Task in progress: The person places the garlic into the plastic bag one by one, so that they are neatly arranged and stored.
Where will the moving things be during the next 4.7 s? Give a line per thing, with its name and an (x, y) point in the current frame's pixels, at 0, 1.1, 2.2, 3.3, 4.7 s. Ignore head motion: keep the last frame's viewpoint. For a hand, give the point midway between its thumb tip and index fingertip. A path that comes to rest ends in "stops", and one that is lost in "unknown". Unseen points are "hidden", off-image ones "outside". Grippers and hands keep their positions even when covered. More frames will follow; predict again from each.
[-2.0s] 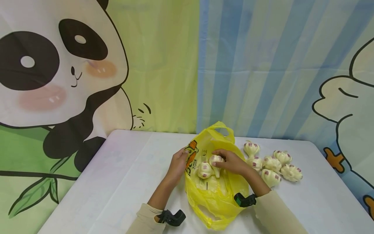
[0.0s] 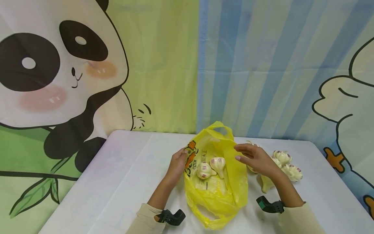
right hand: (235, 153) (260, 164) (274, 167) (267, 173) (268, 174)

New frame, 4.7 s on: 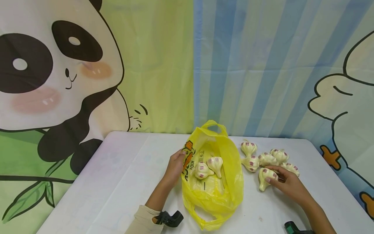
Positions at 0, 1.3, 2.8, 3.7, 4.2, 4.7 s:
white garlic bulb: (267, 177) (265, 167) (250, 158) (232, 147) (220, 145) (216, 147)
right hand: (265, 172) (263, 165) (248, 156) (229, 146) (216, 144) (211, 146)

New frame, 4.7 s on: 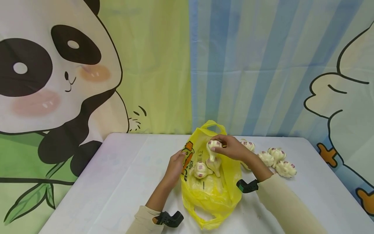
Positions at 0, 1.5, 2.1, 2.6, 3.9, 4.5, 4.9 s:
right hand: (209, 145) (211, 148) (215, 145) (225, 138) (246, 147) (245, 156) (243, 162)

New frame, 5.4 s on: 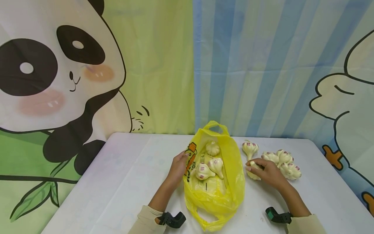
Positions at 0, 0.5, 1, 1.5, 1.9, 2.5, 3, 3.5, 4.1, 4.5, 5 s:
white garlic bulb: (254, 171) (254, 169) (254, 163) (249, 155) (246, 152) (237, 146) (236, 146) (235, 145) (232, 144) (231, 144) (222, 142)
right hand: (246, 168) (248, 165) (248, 158) (244, 149) (242, 146) (232, 140) (231, 140) (231, 139) (227, 138) (225, 137) (216, 136)

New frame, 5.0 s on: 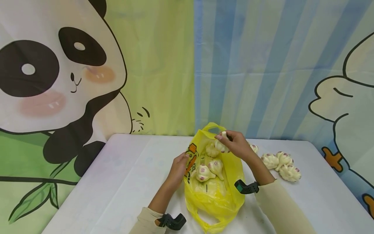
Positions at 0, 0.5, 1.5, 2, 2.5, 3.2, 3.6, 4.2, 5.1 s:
white garlic bulb: (222, 144) (215, 149) (216, 152) stops
right hand: (217, 138) (210, 144) (210, 142) (212, 143) (226, 137) (242, 136) (248, 137) (251, 138) (248, 146)

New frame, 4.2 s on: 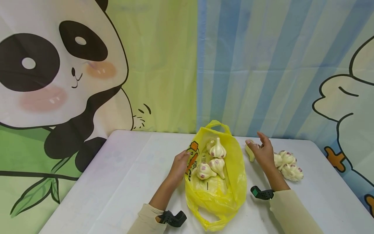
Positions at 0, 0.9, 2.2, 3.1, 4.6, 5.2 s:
white garlic bulb: (250, 151) (251, 148) (253, 139) (236, 136) (219, 141) (208, 148)
right hand: (253, 137) (250, 145) (251, 136) (233, 134) (215, 140) (203, 147)

